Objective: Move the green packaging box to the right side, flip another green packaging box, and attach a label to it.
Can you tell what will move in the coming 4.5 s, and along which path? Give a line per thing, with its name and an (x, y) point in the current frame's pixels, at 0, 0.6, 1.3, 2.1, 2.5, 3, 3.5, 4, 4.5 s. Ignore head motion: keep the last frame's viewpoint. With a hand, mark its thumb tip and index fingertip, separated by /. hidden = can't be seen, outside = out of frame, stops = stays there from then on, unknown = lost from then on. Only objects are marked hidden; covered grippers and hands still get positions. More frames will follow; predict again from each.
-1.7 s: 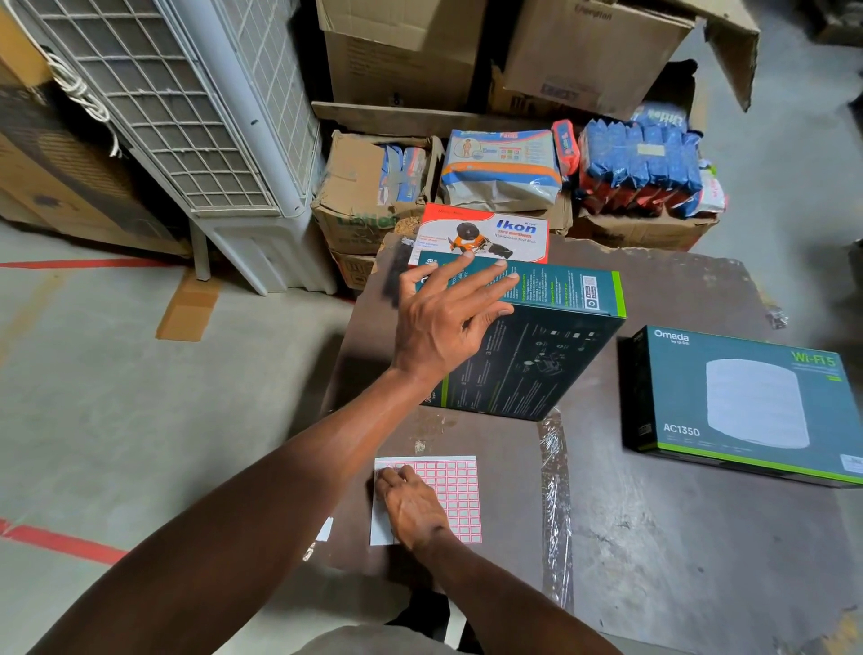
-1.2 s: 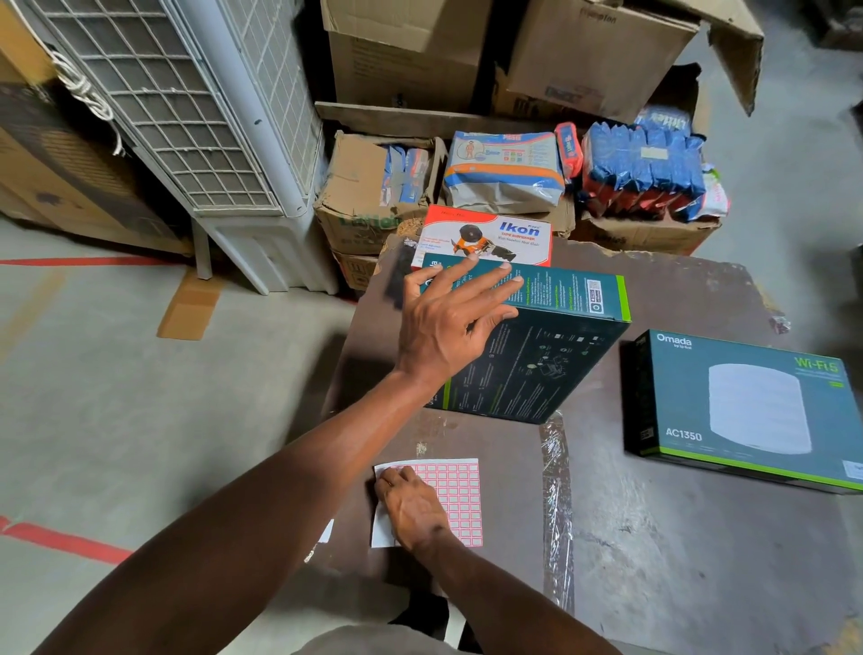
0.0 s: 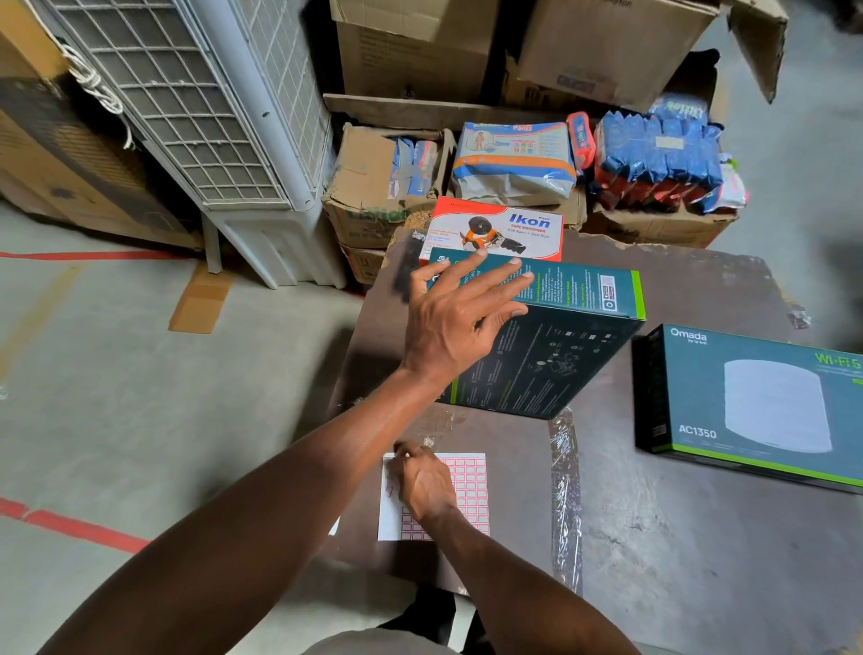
green Omada Wi-Fi box: (534, 338) (534, 338) (536, 338) (532, 341) (528, 343) (525, 347) (520, 354) stops
small red and white label: hidden hidden hidden hidden (468, 434) (543, 326) (533, 327) (535, 325) (534, 316)
left hand: (516, 299)/(517, 267) (516, 300)/(518, 268) (515, 299)/(516, 267) (514, 305)/(516, 272) (517, 307)/(521, 278) (507, 310)/(518, 280) stops
right hand: (400, 468)/(395, 449) (390, 471)/(392, 444) (391, 468)/(393, 447) (386, 475)/(389, 464) (467, 434)/(472, 433) (548, 322)/(550, 326) (538, 319)/(541, 327) (553, 321)/(556, 304) (552, 325)/(558, 295)

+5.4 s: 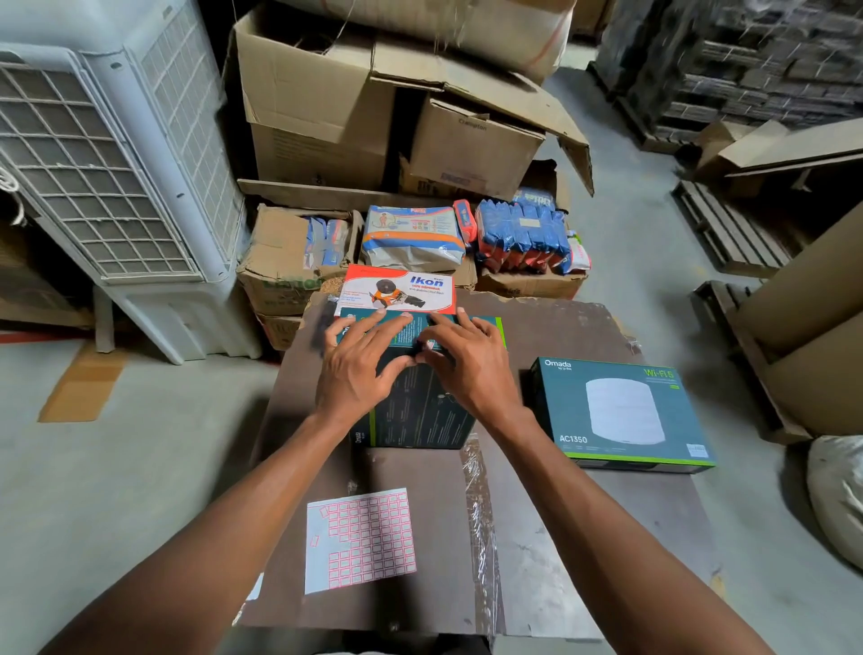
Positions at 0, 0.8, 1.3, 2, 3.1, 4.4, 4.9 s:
green Omada Wi-Fi box: (418, 375) (415, 373) (424, 356) (412, 375) (414, 395) (401, 447) (403, 458)
left hand: (408, 357)/(398, 313) (383, 361)/(324, 303) (396, 346)/(374, 290) (458, 371)/(481, 332) (401, 411)/(401, 356) (357, 438)/(333, 412) (358, 454)/(332, 425)
right hand: (422, 356)/(423, 340) (415, 349)/(389, 299) (454, 345)/(444, 287) (475, 380)/(516, 328) (499, 364)/(498, 376) (479, 447)/(475, 427) (439, 450)/(469, 422)

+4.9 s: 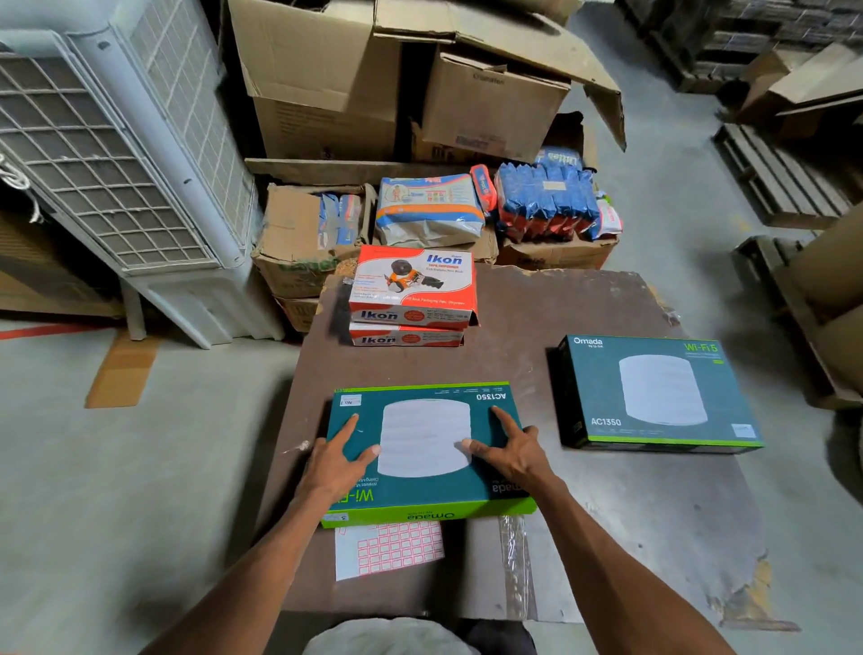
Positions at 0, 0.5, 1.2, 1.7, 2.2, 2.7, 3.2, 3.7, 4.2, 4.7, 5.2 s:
green Omada Wi-Fi box: (426, 448) (419, 440) (509, 393) (653, 372) (685, 377) stops
left hand: (380, 445)/(353, 415) (379, 453)/(347, 417) (469, 406)/(438, 361) (615, 381)/(588, 340) (649, 392)/(634, 358) (633, 395)/(625, 360) (631, 395)/(624, 359) (632, 396)/(624, 360) (633, 398)/(624, 360) (627, 397)/(599, 360) (483, 415)/(468, 386)
right hand: (463, 441)/(494, 409) (453, 448)/(486, 395) (561, 409)/(589, 351) (713, 385)/(732, 337) (740, 391)/(750, 353) (736, 389)/(743, 350) (734, 393)/(743, 356) (732, 391)/(741, 356) (728, 393)/(739, 357) (698, 401)/(707, 370) (517, 413)/(513, 380)

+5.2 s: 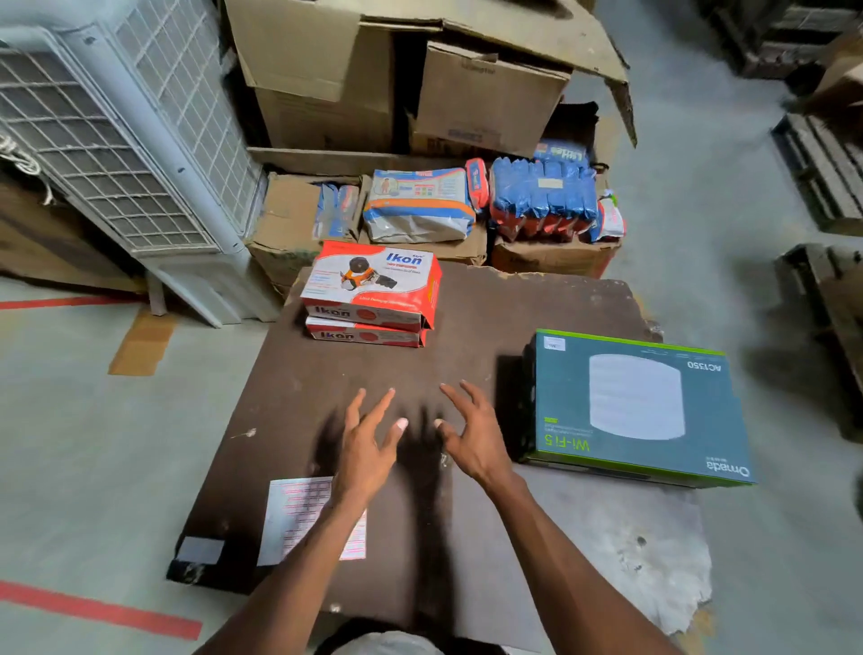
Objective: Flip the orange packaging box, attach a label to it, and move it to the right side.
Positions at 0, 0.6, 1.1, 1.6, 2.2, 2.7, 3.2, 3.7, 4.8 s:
orange Ikon tape dispenser box: (371, 284) (371, 284) (370, 283) (369, 306) (365, 354) (348, 387) (346, 402) stops
left hand: (402, 423)/(393, 392) (359, 346)/(342, 316) (404, 329)/(383, 288) (393, 372)/(375, 314) (313, 374)/(307, 331) (279, 342)/(304, 349) (315, 385)/(317, 349) (313, 385)/(322, 360) (321, 403)/(321, 354)
right hand: (439, 424)/(443, 389) (384, 317)/(387, 299) (394, 280)/(408, 253) (405, 304)/(404, 293) (381, 326)/(390, 306) (373, 374)/(370, 355) (364, 394)/(370, 362) (355, 387)/(371, 360) (347, 408)/(362, 363)

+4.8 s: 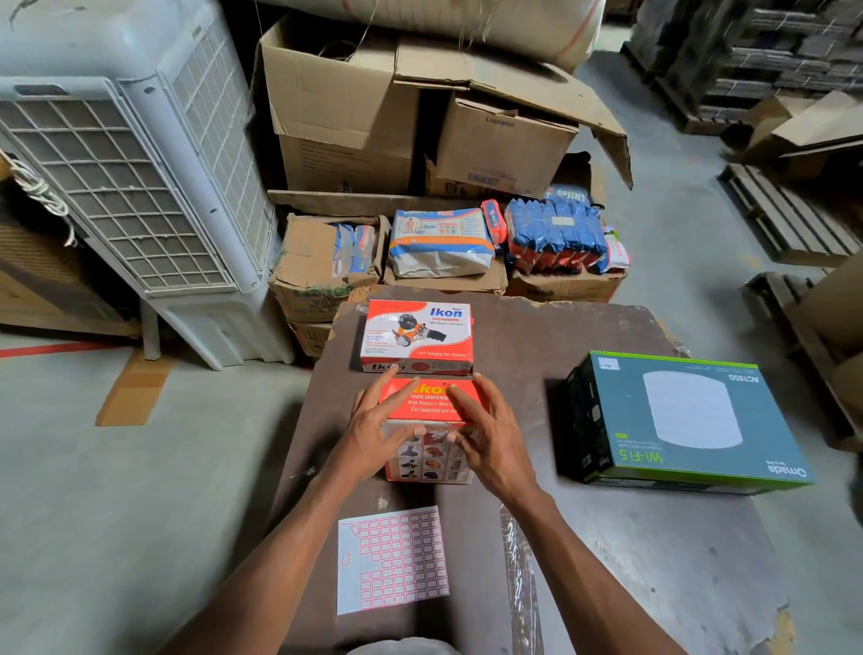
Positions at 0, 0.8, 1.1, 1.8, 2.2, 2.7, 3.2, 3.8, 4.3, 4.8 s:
small red and white label: hidden hidden hidden hidden hidden (439, 431) (433, 410) stops
left hand: (418, 428)/(414, 379) (414, 423)/(425, 387) (416, 422)/(425, 387) (412, 429)/(424, 394) (415, 426)/(424, 389) (414, 422)/(423, 384) (415, 425)/(425, 386) (417, 424)/(424, 386) (417, 426)/(424, 399) (419, 431)/(420, 397)
right hand: (446, 432)/(456, 386) (405, 521)/(395, 514) (361, 532)/(361, 537) (357, 514)/(357, 513) (370, 522)/(362, 519) (442, 430)/(436, 424) (436, 418)/(437, 402) (447, 415)/(442, 420) (440, 424)/(422, 386) (436, 428)/(425, 376)

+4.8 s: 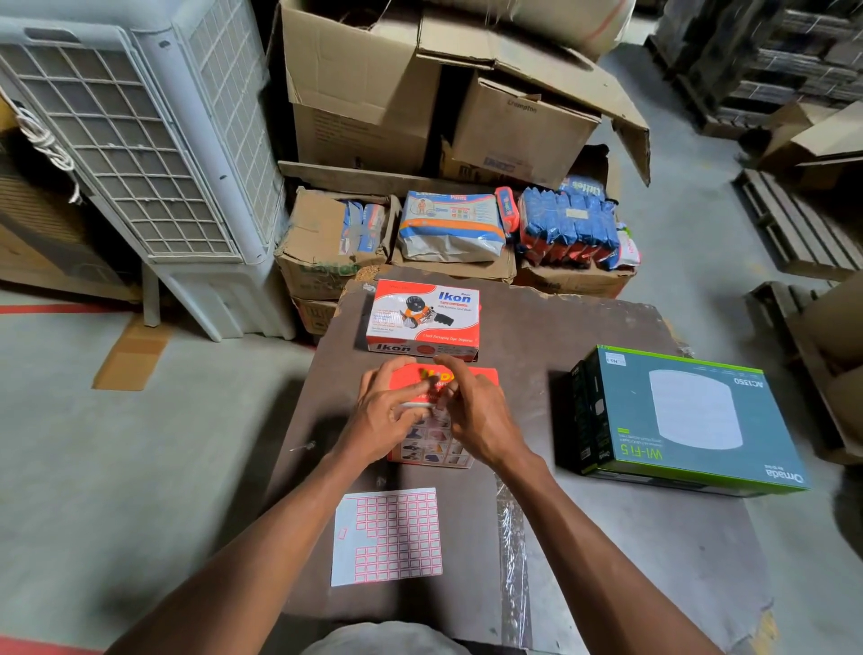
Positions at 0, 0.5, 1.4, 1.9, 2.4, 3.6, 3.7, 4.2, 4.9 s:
left hand: (425, 412)/(428, 378) (424, 411)/(427, 382) (433, 413)/(439, 349) (434, 415)/(438, 340) (437, 418)/(440, 337) (444, 417)/(442, 346) stops
right hand: (444, 410)/(435, 357) (436, 407)/(432, 370) (441, 414)/(442, 367) (440, 418)/(443, 369) (440, 422)/(445, 366) (441, 424)/(447, 406) (441, 422)/(444, 404) (446, 413)/(451, 390) (444, 411)/(446, 395)

